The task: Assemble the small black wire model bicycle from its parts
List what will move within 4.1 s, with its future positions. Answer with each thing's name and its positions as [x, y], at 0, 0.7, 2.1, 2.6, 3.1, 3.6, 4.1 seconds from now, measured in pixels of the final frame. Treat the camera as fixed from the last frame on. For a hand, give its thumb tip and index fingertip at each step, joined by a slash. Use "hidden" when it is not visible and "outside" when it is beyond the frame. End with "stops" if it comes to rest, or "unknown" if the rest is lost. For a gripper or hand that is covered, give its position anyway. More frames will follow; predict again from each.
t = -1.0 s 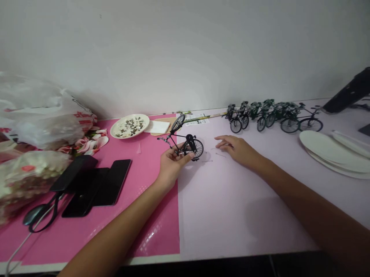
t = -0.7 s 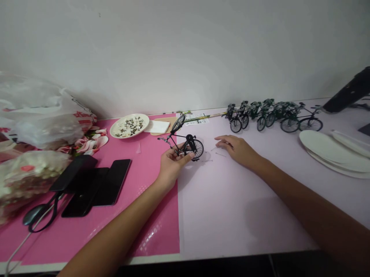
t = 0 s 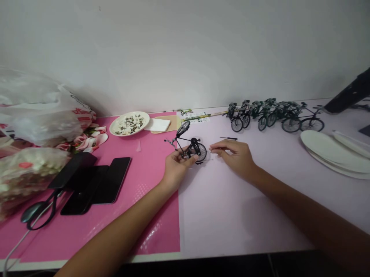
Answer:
left hand: [201, 156]/[192, 147] [204, 159]/[196, 149] [207, 162]/[198, 151] [206, 161]/[196, 149] [203, 161]/[196, 149] stops
right hand: [213, 150]/[210, 149] [210, 159]/[201, 161] [208, 155]/[217, 163] [210, 154]/[217, 163] [209, 155]/[217, 164] [209, 156]/[213, 161] [209, 156]/[211, 160]

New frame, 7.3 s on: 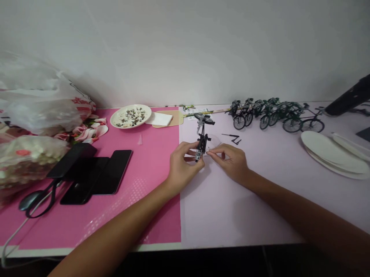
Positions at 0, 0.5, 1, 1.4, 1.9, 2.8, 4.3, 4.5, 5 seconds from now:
small black model bicycle: [202, 138] [205, 137] [208, 140] [207, 142] [207, 143] [205, 143] [199, 137] [197, 137] [188, 131]
left hand: [201, 159]/[202, 145] [210, 160]/[207, 144] [210, 161]/[209, 141] [207, 158]/[208, 145] [207, 159]/[207, 147] [205, 158]/[205, 146] [205, 148]/[203, 150] [203, 147]/[201, 150] [195, 142]/[188, 142]
right hand: [209, 154]/[210, 156] [211, 152]/[210, 153] [212, 150]/[215, 150] [210, 153]/[214, 153] [209, 153]/[213, 154] [208, 155]/[211, 153] [209, 147]/[200, 149] [208, 147]/[203, 149] [237, 121]/[239, 119]

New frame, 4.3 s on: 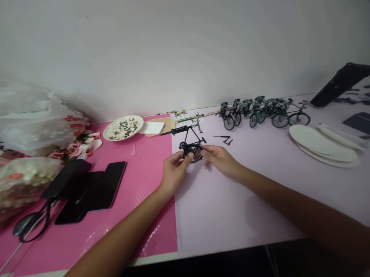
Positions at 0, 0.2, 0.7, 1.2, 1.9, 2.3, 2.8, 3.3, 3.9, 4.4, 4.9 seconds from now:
small black model bicycle: [190, 142] [188, 142] [179, 138] [176, 139] [181, 147] [182, 149] [184, 150] [184, 150] [183, 147] stops
thin silver wire strut: hidden hidden [203, 158] [202, 157] [200, 154] [196, 154] [196, 155] [197, 154] stops
left hand: [195, 153]/[195, 154] [193, 152]/[193, 155] [185, 148]/[181, 148] [185, 150]/[179, 149] [190, 155]/[184, 154] [192, 158]/[188, 156] [193, 158]/[189, 156] [193, 159]/[189, 156] [196, 158]/[187, 156] stops
right hand: [199, 151]/[193, 154] [199, 151]/[195, 154] [225, 122]/[227, 120] [203, 159]/[203, 161] [203, 151]/[199, 155] [197, 153]/[196, 157] [197, 153]/[193, 157] [197, 152]/[195, 157] [198, 153]/[197, 158] [198, 154]/[198, 158] [199, 153]/[200, 159]

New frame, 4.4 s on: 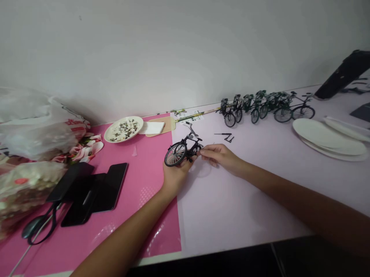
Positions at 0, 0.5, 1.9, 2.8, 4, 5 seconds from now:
small black model bicycle: [185, 148] [185, 145] [180, 142] [179, 142] [189, 147] [189, 147]
left hand: [196, 158]/[189, 158] [198, 157]/[191, 156] [192, 151]/[185, 152] [193, 150]/[178, 160] [199, 158]/[190, 162] [199, 157]/[193, 158]
right hand: [199, 152]/[199, 156] [200, 152]/[202, 158] [216, 129]/[212, 133] [204, 152]/[205, 153] [204, 153]/[205, 159] [201, 156]/[202, 160]

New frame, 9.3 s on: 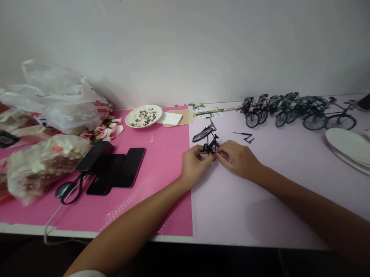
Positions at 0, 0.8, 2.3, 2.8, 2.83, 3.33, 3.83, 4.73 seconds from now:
small black model bicycle: [209, 137] [208, 138] [212, 140] [210, 140] [210, 140] [207, 139] [201, 137] [192, 137]
small black V-shaped kickstand piece: [249, 138] [249, 138] [249, 138] [249, 138] [249, 138] [249, 138] [249, 139] [222, 147]
left hand: [214, 154]/[210, 153] [214, 154]/[210, 153] [214, 155]/[212, 154] [214, 154]/[209, 155] [214, 154]/[209, 155] [213, 153]/[211, 153] [210, 148]/[205, 149] [206, 140]/[198, 144]
right hand: [218, 154]/[220, 158] [220, 153]/[222, 157] [218, 154]/[221, 157] [217, 155]/[221, 157] [217, 155]/[222, 158] [218, 153]/[224, 160] [253, 140]/[244, 139] [223, 149]/[225, 150]

